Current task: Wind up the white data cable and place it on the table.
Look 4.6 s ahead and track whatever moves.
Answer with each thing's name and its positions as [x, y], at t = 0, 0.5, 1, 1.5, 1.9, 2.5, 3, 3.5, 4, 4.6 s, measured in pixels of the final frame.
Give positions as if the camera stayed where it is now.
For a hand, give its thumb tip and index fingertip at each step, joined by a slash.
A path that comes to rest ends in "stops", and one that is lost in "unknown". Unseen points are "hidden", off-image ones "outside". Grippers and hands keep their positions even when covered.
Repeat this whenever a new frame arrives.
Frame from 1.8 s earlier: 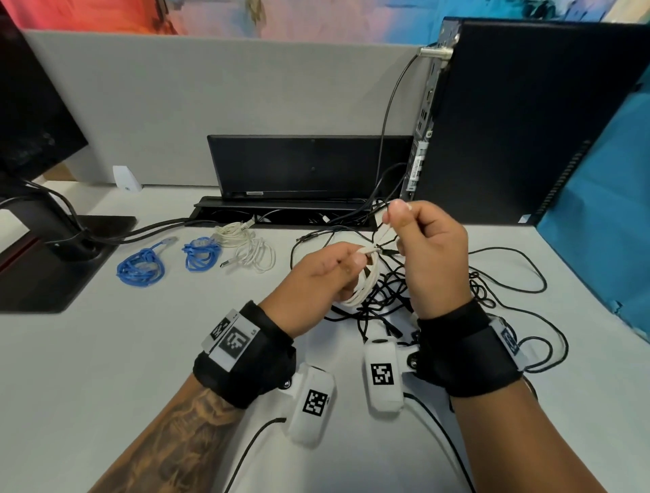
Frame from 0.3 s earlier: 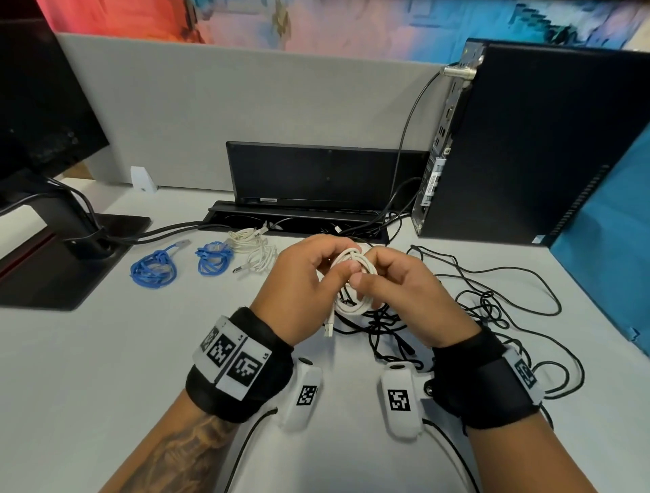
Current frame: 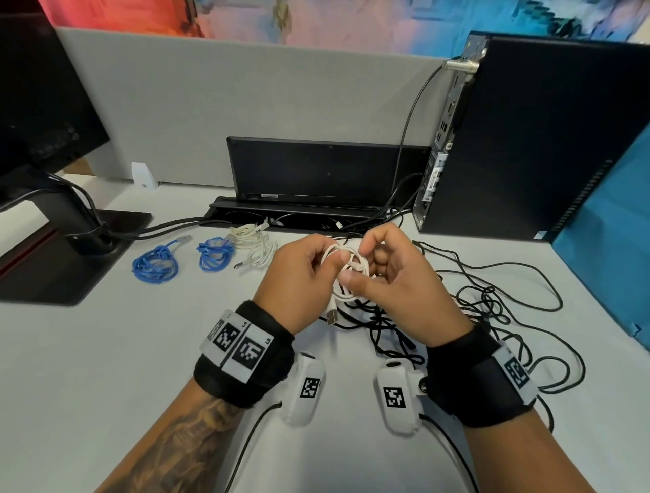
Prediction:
white USB cable coil: [345, 274] [357, 269] [353, 258] [171, 321] [158, 318] stops
loosely bundled white cable: [260, 255] [260, 255] [260, 255] [260, 255] [256, 262] [295, 250] [355, 245] [347, 258] [325, 257] [269, 262]
left hand: [342, 249]/[346, 263] [350, 252]/[358, 248] [343, 235]/[359, 221] [181, 291]/[174, 297] [181, 261]/[168, 275] [276, 236]/[272, 242] [349, 237]/[358, 241] [338, 241]/[348, 248] [316, 243]/[330, 241] [261, 254]/[261, 251]
right hand: [343, 272]/[360, 257] [390, 229]/[388, 237] [383, 212]/[368, 221] [325, 270]/[331, 272] [255, 241]/[284, 241] [309, 240]/[314, 239] [362, 238]/[364, 233] [360, 243]/[342, 251] [337, 228]/[328, 243] [355, 286]/[364, 288]

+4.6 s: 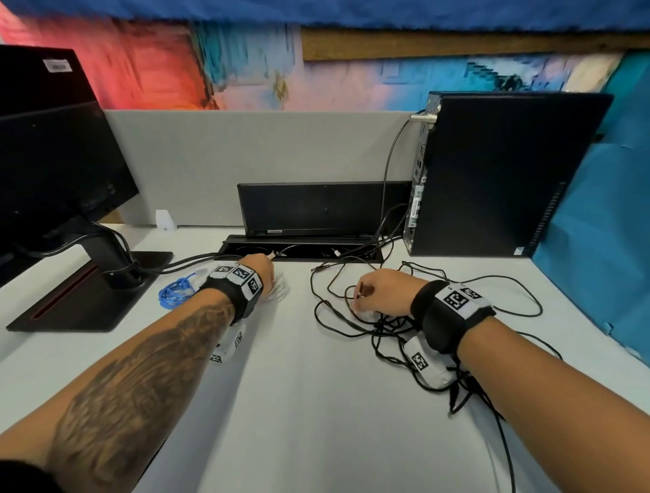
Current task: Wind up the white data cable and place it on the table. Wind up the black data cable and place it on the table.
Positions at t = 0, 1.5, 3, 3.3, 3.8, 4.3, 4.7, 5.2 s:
black cable with white charger: hidden [315, 254] [339, 226] [339, 240] [349, 207] [315, 193] [358, 206] [336, 215]
tangle of black cables: [416, 325] [458, 331] [415, 324] stops
left hand: [268, 280]/[268, 279] [314, 219]/[327, 228] [317, 188]/[331, 179] [339, 207]/[353, 205] [331, 168]/[344, 160] [290, 168]/[294, 155] [353, 197]/[357, 206] [337, 180]/[335, 200]
right hand: [351, 302]/[360, 304] [526, 157]/[505, 172] [356, 263]/[367, 277] [361, 249]/[361, 262] [363, 195]/[355, 201] [338, 250]/[329, 259] [375, 215]/[363, 204] [375, 199]/[378, 196]

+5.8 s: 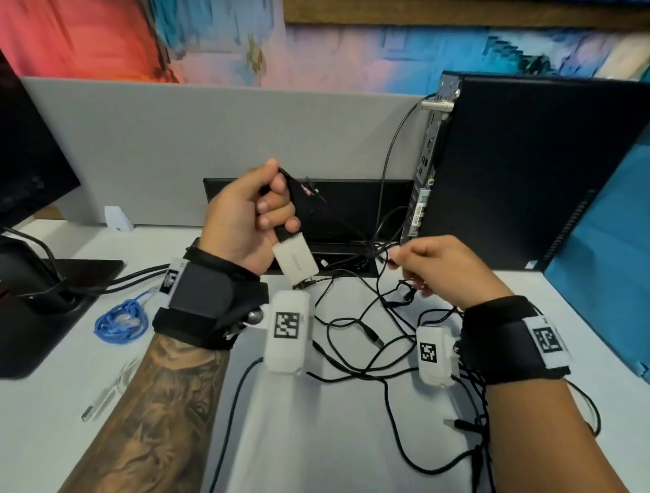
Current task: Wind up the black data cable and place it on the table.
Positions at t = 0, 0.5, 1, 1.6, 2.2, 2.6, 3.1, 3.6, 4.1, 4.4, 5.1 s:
black cable with white charger: [295, 229] [317, 234] [320, 218] [308, 215] [324, 197] [348, 221] [309, 224] [276, 217] [328, 234] [307, 229] [299, 215]
left hand: [279, 165]/[280, 188] [323, 182]/[322, 212] [288, 175]/[300, 163] [286, 174]/[298, 164] [309, 199]/[304, 216] [341, 210]/[341, 227] [296, 180]/[304, 192] [235, 174]/[239, 179] [323, 188]/[332, 200] [310, 189]/[318, 202] [273, 170]/[284, 163]
right hand: [390, 248]/[387, 267] [382, 214]/[381, 215] [332, 255]/[321, 274] [345, 245]/[342, 259] [472, 193]/[463, 195] [375, 210]/[366, 206] [408, 195]/[389, 203] [417, 220]/[419, 254] [343, 243]/[338, 232] [382, 212]/[383, 217] [316, 279]/[300, 277]

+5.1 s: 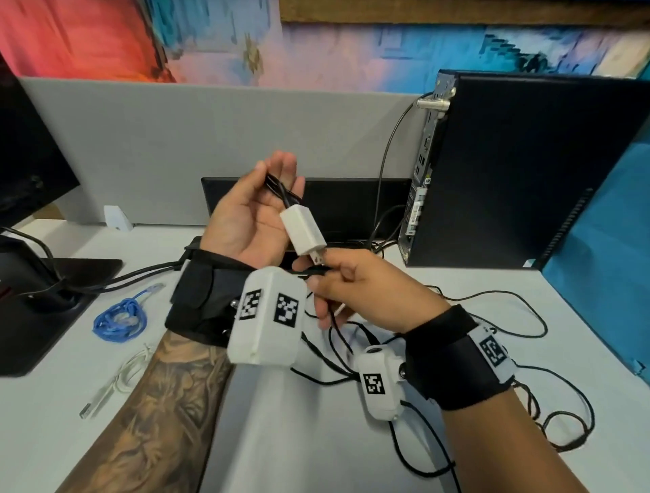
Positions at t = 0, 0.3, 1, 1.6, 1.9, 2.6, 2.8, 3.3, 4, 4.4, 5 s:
black cable with white charger: [295, 213] [300, 210] [361, 241] [302, 213] [347, 258] [292, 220] [337, 260] [283, 210] [340, 228] [346, 239] [330, 311]
left hand: [269, 168]/[279, 162] [275, 171]/[277, 162] [352, 228]/[347, 254] [287, 188]/[294, 179] [362, 222]/[370, 251] [296, 190]/[311, 198] [352, 220]/[361, 243] [255, 175]/[270, 169] [328, 172]/[346, 206] [330, 186]/[352, 216] [322, 269]/[324, 291]
right hand: [311, 277]/[296, 276] [333, 268]/[316, 279] [398, 196]/[403, 229] [323, 270]/[320, 290] [396, 197]/[386, 208] [328, 250]/[323, 265] [375, 209]/[368, 217] [305, 271]/[320, 300] [364, 205]/[339, 199] [362, 220]/[354, 226] [363, 294]/[355, 290]

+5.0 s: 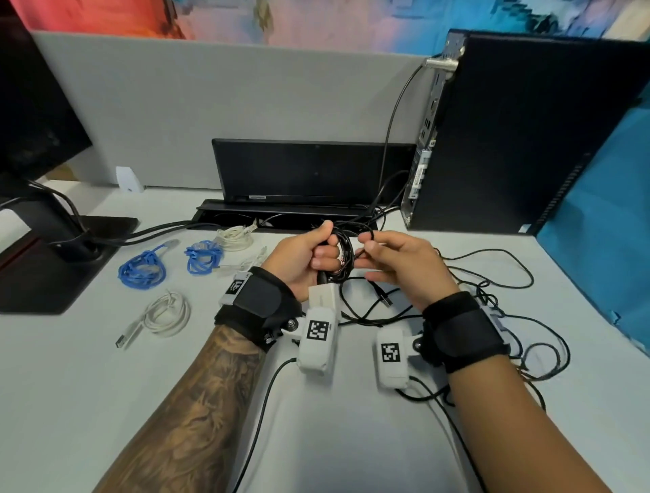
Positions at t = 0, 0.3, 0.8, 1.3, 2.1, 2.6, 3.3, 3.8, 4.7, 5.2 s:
black cable with white charger: [337, 261] [333, 269] [335, 269] [350, 267] [360, 279] [352, 276] [361, 276] [350, 264] [336, 256] [325, 251]
left hand: [331, 223]/[333, 242] [330, 229]/[335, 250] [329, 229]/[337, 251] [352, 250]/[358, 249] [368, 261]/[368, 264] [367, 250]/[360, 259] [362, 246]/[372, 256] [352, 234]/[364, 228] [338, 232]/[345, 221] [324, 219]/[335, 219]
right hand: [368, 247]/[360, 243] [367, 253]/[367, 244] [353, 253]/[353, 248] [356, 239]/[359, 244] [377, 229]/[376, 248] [374, 235]/[364, 239] [413, 216]/[404, 216] [363, 240]/[351, 256] [361, 243]/[370, 253] [358, 241]/[367, 250]

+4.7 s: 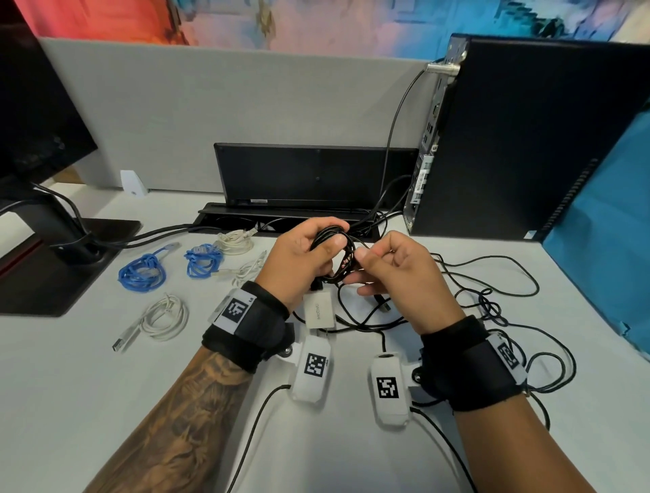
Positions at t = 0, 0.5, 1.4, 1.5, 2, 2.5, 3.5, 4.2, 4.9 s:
black cable with white charger: [331, 262] [318, 258] [61, 318] [67, 316] [59, 324] [47, 335] stops
tangle of black cables: [482, 315] [482, 315] [482, 315] [482, 315] [423, 330] [474, 326] [453, 336] [453, 357] [453, 335]
left hand: [336, 236]/[343, 226] [322, 223]/[334, 224] [103, 277]/[101, 284] [112, 277]/[103, 282] [288, 237]/[284, 225] [362, 235]/[365, 241] [363, 138]/[378, 159] [442, 82]/[445, 76] [459, 204]/[446, 185]
right hand: [359, 248]/[368, 259] [356, 247]/[365, 256] [331, 296]/[344, 302] [332, 300]/[344, 304] [370, 313]/[366, 315] [442, 156]/[435, 158] [395, 271]/[403, 280] [408, 165]/[392, 188] [484, 61]/[434, 96]

